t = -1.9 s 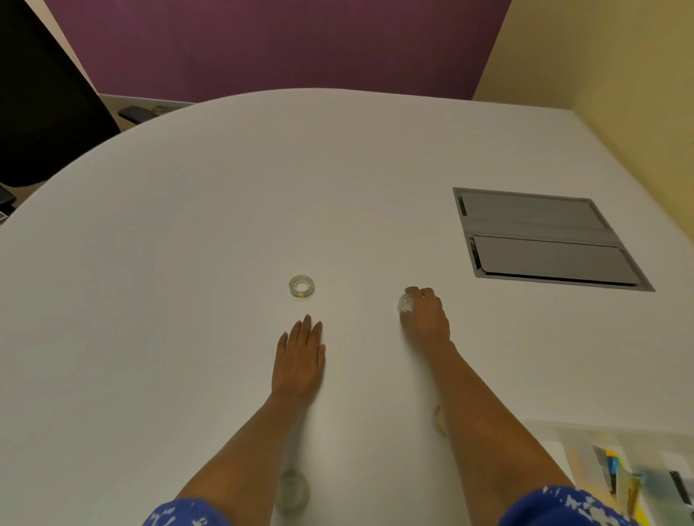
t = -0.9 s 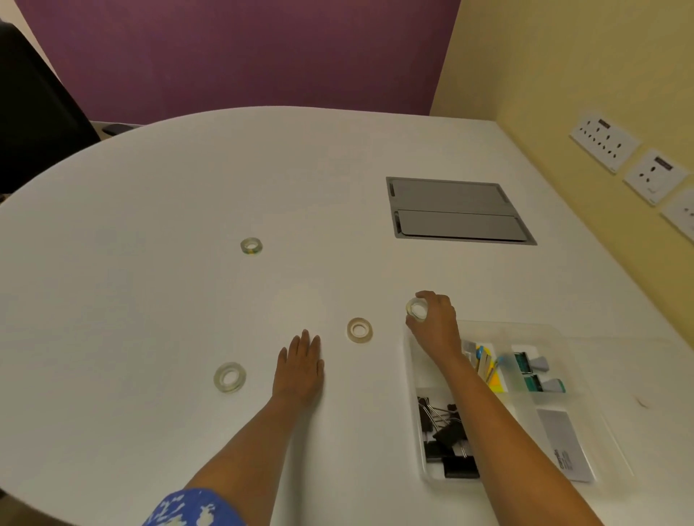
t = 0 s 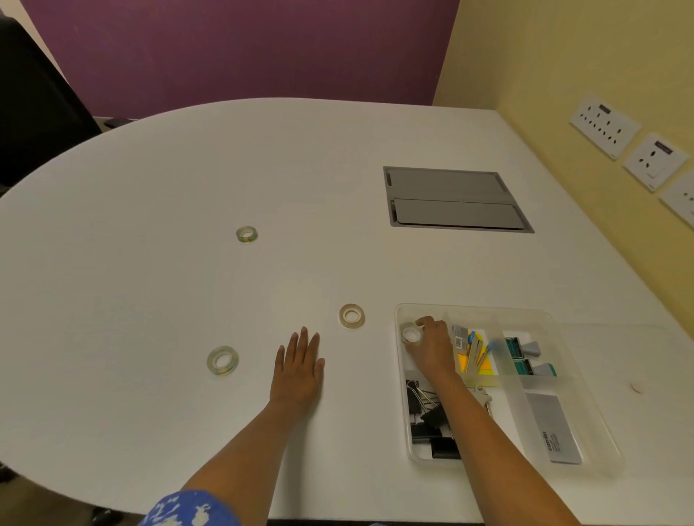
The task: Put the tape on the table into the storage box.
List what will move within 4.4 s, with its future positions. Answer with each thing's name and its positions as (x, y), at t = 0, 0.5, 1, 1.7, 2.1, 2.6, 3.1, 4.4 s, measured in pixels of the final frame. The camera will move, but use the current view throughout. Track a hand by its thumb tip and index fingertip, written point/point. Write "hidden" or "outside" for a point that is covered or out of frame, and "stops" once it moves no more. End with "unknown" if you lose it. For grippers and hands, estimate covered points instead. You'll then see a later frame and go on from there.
beige tape roll: (351, 316) (351, 316) (349, 317) (422, 310) (423, 331) (421, 331) hidden hidden
left hand: (317, 356)/(312, 328) (317, 357)/(312, 328) (317, 357)/(311, 327) (317, 357)/(311, 328) (317, 357)/(311, 329) (317, 357)/(311, 328) (318, 358)/(311, 329) (295, 267)/(283, 249)
right hand: (407, 345)/(419, 324) (377, 305)/(378, 291) (355, 321)/(354, 309) (415, 322)/(428, 297) (422, 339)/(426, 317) (420, 340)/(425, 319) (421, 333)/(422, 318) (255, 238)/(255, 222)

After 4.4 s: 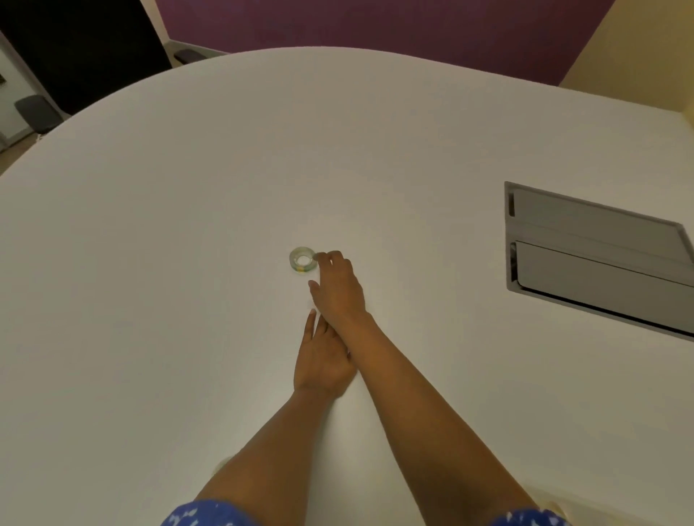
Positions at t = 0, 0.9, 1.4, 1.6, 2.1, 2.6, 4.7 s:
small clear yellowish tape roll: (303, 259) (383, 290) (491, 448) (533, 497) outside outside outside
wide clear tape roll: (232, 485) (232, 485) (232, 485) (232, 485) (232, 485) (232, 485) (289, 491)
left hand: (361, 335)/(349, 299) (358, 351)/(350, 314) (358, 480)/(347, 434) (357, 511)/(344, 461) outside/(340, 497) outside/(337, 507) outside/(346, 510)
right hand: (312, 277)/(318, 251) (378, 300)/(380, 271) (477, 452)/(481, 413) (515, 503)/(520, 457) outside/(546, 519) outside/(540, 519) (293, 511)/(284, 469)

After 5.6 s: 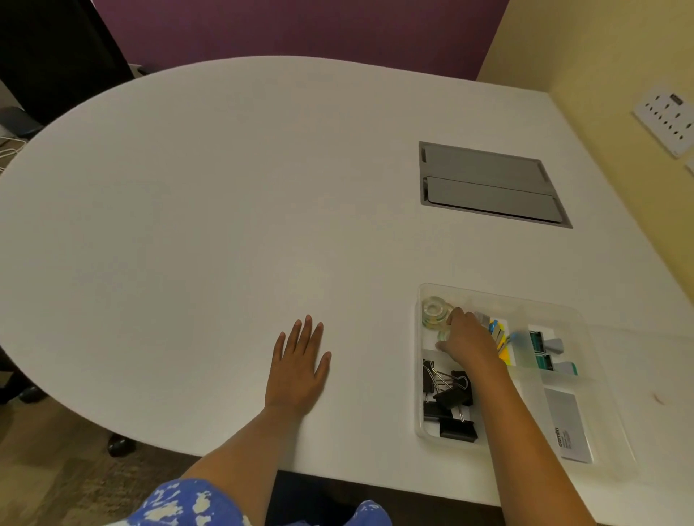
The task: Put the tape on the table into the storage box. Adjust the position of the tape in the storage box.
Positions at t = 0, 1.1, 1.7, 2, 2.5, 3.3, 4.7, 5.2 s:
beige tape roll: (452, 316) (452, 316) (452, 316) (452, 316) (452, 316) (452, 316) (447, 314) (479, 279)
left hand: (324, 351)/(315, 319) (323, 351)/(312, 319) (326, 331)/(328, 310) (392, 301)/(396, 283) (451, 315)/(450, 299) (450, 331)/(449, 308) (428, 304)/(427, 301) (448, 314)/(441, 313)
right hand: (437, 342)/(452, 318) (452, 335)/(450, 325) (463, 312)/(467, 306) (490, 307)/(492, 302) (512, 302)/(510, 294) (503, 310)/(498, 300) (448, 314)/(449, 314) (479, 281)/(474, 285)

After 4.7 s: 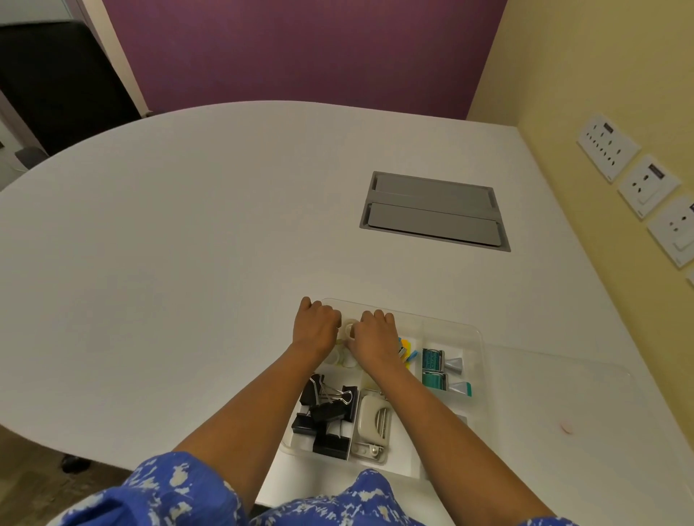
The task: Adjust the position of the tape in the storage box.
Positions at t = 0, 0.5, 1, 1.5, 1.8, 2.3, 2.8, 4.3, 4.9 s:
beige tape roll: (350, 330) (370, 293) (365, 300) (366, 302) (364, 304) (365, 303) (364, 310) (353, 329) hidden
left hand: (331, 318)/(335, 317) (349, 329)/(348, 329) (358, 347)/(357, 343) (355, 358)/(347, 345) (351, 361)/(346, 344) (343, 328)/(343, 311) (341, 334)/(339, 315) (342, 333)/(339, 309) (341, 333)/(344, 305)
right hand: (350, 329)/(356, 330) (367, 295)/(370, 300) (364, 302)/(367, 305) (364, 304)/(367, 307) (364, 306)/(367, 308) (365, 306)/(368, 307) (364, 314)/(367, 314) (365, 331)/(362, 323) (362, 331)/(360, 323)

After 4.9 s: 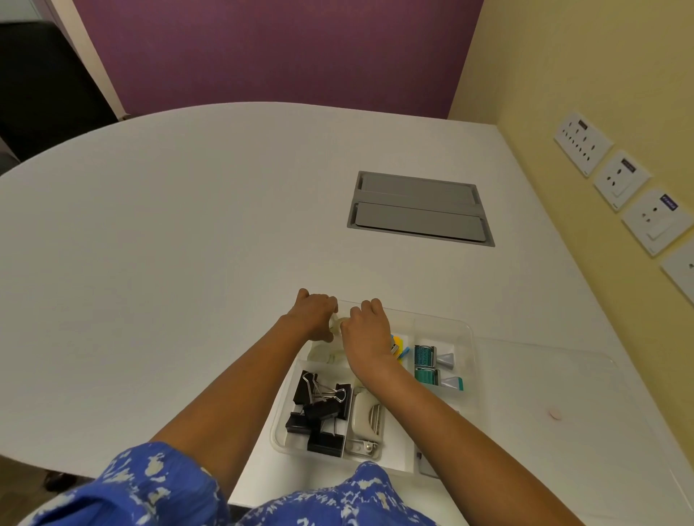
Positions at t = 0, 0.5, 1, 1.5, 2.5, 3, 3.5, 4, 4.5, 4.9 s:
left hand: (332, 333)/(334, 305) (328, 325)/(337, 302) (329, 335)/(334, 317) (330, 334)/(333, 318) (338, 328)/(339, 307) (339, 334)/(334, 327) (336, 331)/(335, 322) (337, 328)/(340, 312) (339, 318)/(341, 307) (321, 312)/(326, 304)
right hand: (353, 330)/(351, 321) (352, 327)/(350, 320) (361, 324)/(354, 317) (357, 331)/(351, 334) (357, 335)/(360, 338) (356, 340)/(340, 339) (360, 336)/(349, 336) (356, 326)/(355, 326) (363, 319)/(350, 309) (378, 314)/(369, 302)

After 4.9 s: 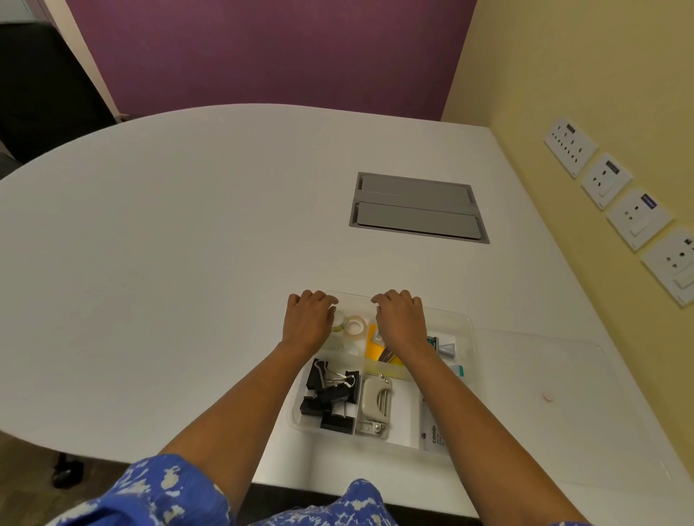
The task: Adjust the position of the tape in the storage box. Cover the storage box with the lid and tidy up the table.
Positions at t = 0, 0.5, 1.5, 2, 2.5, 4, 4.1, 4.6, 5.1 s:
clear plastic lid with red dot: (548, 397) (548, 397) (548, 397) (560, 402) (571, 378) (416, 311) (405, 322) (390, 352) (386, 362)
left hand: (330, 305)/(334, 298) (349, 330)/(354, 322) (518, 399)/(482, 369) (552, 361)/(505, 351) (561, 340)/(532, 330) (334, 281)/(346, 298) (322, 281)/(334, 308) (300, 298)/(305, 323) (298, 305)/(295, 331)
right hand: (384, 307)/(374, 296) (423, 342)/(415, 329) (630, 418)/(640, 400) (635, 409)/(646, 397) (687, 367)/(668, 359) (496, 319)/(505, 304) (488, 327)/(494, 312) (475, 348)/(486, 336) (473, 353)/(479, 358)

